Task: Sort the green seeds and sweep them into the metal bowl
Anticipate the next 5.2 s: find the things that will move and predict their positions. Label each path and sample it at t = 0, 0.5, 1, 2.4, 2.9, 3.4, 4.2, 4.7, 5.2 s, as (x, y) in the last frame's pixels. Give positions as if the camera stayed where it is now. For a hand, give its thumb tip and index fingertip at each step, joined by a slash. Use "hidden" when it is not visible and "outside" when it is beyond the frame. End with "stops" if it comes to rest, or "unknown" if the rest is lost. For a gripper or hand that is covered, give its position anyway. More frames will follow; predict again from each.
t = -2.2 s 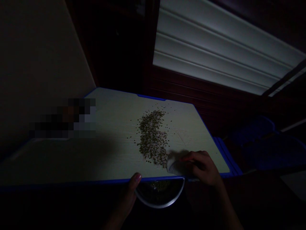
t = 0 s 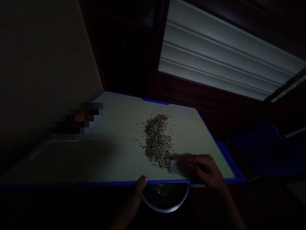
small white brush with red handle: (181, 165) (179, 169) (179, 168) (182, 154) (180, 168) (182, 164) (180, 171) (181, 172) (184, 162)
right hand: (189, 167)/(182, 163) (188, 170)/(181, 168) (187, 170)/(180, 167) (190, 156)/(184, 150) (187, 170)/(183, 167) (188, 167)/(184, 162) (185, 175)/(180, 168) (186, 175)/(181, 169) (191, 165)/(188, 162)

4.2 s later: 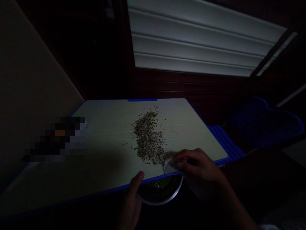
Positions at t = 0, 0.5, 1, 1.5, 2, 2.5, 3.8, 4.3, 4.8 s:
small white brush with red handle: (173, 164) (173, 165) (176, 155) (175, 155) (175, 158) (175, 160) (173, 161) (172, 162) (168, 166)
right hand: (178, 166)/(173, 161) (179, 166)/(173, 162) (183, 156)/(181, 153) (181, 158)/(177, 154) (180, 159)/(178, 157) (179, 161)/(177, 158) (178, 163)/(173, 158) (176, 166)/(172, 159) (175, 169)/(168, 162)

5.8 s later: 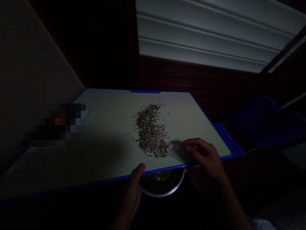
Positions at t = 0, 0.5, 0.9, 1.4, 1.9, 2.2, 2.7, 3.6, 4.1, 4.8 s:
small white brush with red handle: (177, 149) (177, 150) (178, 150) (178, 155) (178, 157) (178, 156) (179, 156) (174, 156) (171, 159) (178, 143)
right hand: (187, 150)/(183, 145) (183, 151)/(180, 147) (185, 150)/(182, 149) (185, 154)/(181, 153) (185, 156)/(181, 156) (186, 155)/(183, 155) (185, 155)/(185, 157) (181, 156)/(177, 153) (178, 158)/(170, 153) (188, 141)/(185, 138)

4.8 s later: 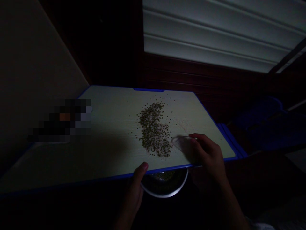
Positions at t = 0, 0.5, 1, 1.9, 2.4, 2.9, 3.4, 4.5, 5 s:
small white brush with red handle: (182, 142) (180, 147) (180, 150) (177, 155) (178, 153) (175, 159) (178, 151) (179, 151) (180, 148)
right hand: (192, 141)/(188, 138) (187, 145)/(181, 143) (187, 147)/(182, 145) (184, 153)/(178, 150) (185, 152)/(180, 148) (182, 158)/(175, 153) (185, 150)/(180, 147) (186, 148)/(181, 146) (189, 145)/(184, 144)

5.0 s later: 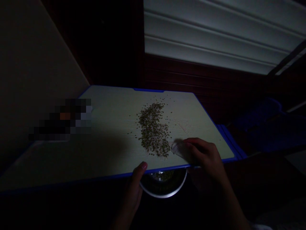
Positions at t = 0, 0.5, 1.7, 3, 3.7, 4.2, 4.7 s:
small white brush with red handle: (180, 148) (180, 152) (177, 156) (179, 150) (176, 156) (176, 154) (172, 159)
right hand: (189, 146)/(184, 144) (187, 150)/(182, 148) (184, 151)/(175, 152) (186, 146)/(182, 145) (183, 153)/(179, 150) (182, 153)/(178, 149) (180, 157)/(176, 153)

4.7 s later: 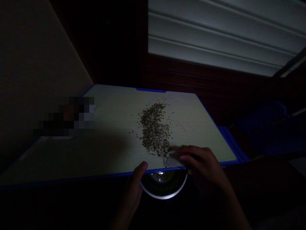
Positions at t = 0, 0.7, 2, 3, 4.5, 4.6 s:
small white brush with red handle: (173, 159) (179, 152) (179, 151) (176, 156) stops
right hand: (181, 158)/(176, 153) (186, 148)/(181, 146) (185, 148)/(181, 145) (183, 155)/(178, 151) (184, 151)/(179, 147) (185, 151)/(179, 147)

